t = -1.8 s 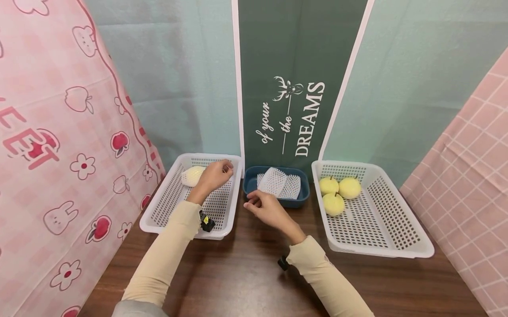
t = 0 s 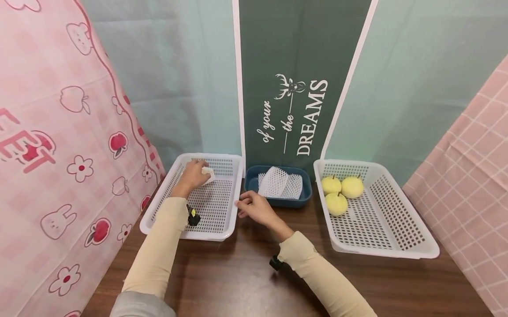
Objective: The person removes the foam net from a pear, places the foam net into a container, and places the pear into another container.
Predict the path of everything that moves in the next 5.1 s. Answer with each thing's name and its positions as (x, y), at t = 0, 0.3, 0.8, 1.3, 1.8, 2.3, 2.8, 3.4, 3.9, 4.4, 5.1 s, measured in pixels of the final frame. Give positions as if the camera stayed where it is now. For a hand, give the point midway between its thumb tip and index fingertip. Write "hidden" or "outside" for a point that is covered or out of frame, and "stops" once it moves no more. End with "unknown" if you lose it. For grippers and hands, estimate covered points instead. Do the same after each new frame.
yellow pear: (201, 173) (202, 173) (203, 174) (204, 175) (204, 178) (205, 178) (206, 178) (207, 178) (207, 174) (210, 171) (212, 168)
white foam net: (206, 174) (206, 174) (207, 175) (207, 176) (207, 178) (208, 179) (208, 178) (209, 178) (210, 174) (212, 171) (215, 168)
left hand: (211, 170) (209, 170) (206, 172) (203, 173) (203, 177) (206, 180) (207, 180) (209, 178) (210, 176) (213, 173) (216, 168)

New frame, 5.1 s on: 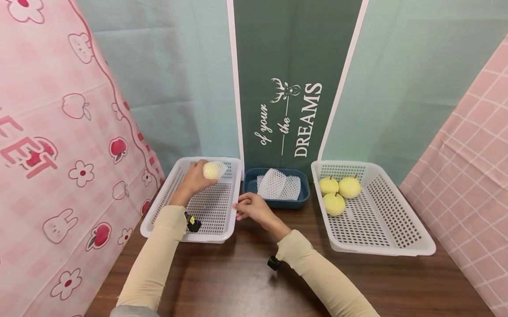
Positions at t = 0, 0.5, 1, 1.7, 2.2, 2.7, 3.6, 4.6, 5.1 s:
yellow pear: (211, 171) (216, 168) (222, 166) (232, 164) (242, 164) (249, 166) (259, 168) (272, 174) (274, 179)
white foam net: (214, 171) (218, 167) (225, 165) (235, 162) (246, 163) (253, 164) (263, 166) (276, 172) (279, 177)
left hand: (215, 171) (220, 168) (227, 166) (238, 164) (249, 164) (256, 167) (266, 168) (281, 175) (283, 178)
right hand: (239, 205) (241, 201) (245, 194) (252, 186) (259, 181) (262, 179) (275, 177) (298, 173) (303, 166)

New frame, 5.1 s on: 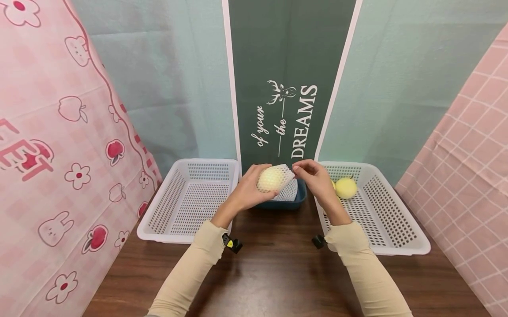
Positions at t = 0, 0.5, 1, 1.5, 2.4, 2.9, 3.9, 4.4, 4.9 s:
yellow pear: (271, 180) (273, 181) (272, 180) (273, 180) (274, 182) (275, 180) (283, 180) stops
right hand: (299, 167) (297, 171) (294, 174) (292, 177) (288, 178) (286, 179) (295, 176) stops

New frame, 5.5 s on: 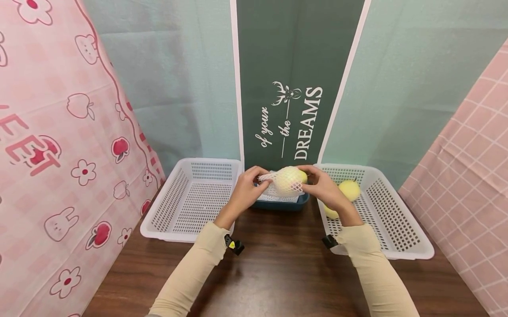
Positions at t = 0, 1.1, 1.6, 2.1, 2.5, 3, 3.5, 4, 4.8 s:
yellow pear: (291, 180) (301, 179) (306, 179) (311, 180) (317, 180) (326, 182) (331, 183) (338, 183) (346, 185)
white foam net: (284, 180) (286, 180) (283, 179) (280, 176) (279, 175) (279, 174) (277, 173) (276, 171) (271, 170)
right hand: (303, 177) (309, 177) (313, 177) (319, 176) (325, 177) (333, 177) (340, 178) (347, 178) (355, 180)

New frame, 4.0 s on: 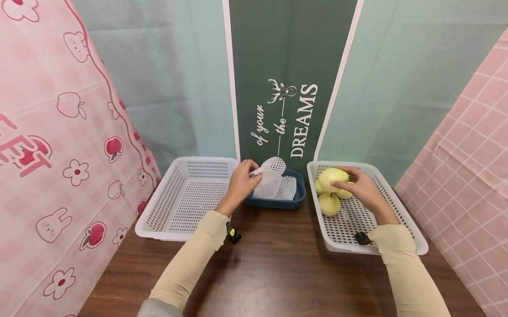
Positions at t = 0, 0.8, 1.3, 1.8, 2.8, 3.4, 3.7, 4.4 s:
yellow pear: (333, 180) (342, 183) (349, 185) (353, 188) (352, 200) (351, 202) stops
white foam net: (271, 169) (267, 168) (266, 169) (261, 165) (265, 179) (264, 181) (267, 184) (267, 184)
left hand: (264, 172) (262, 174) (262, 176) (260, 174) (263, 185) (273, 194) (278, 196) (280, 201)
right hand: (342, 176) (351, 178) (358, 180) (361, 184) (357, 197) (357, 199) (357, 201) (356, 203)

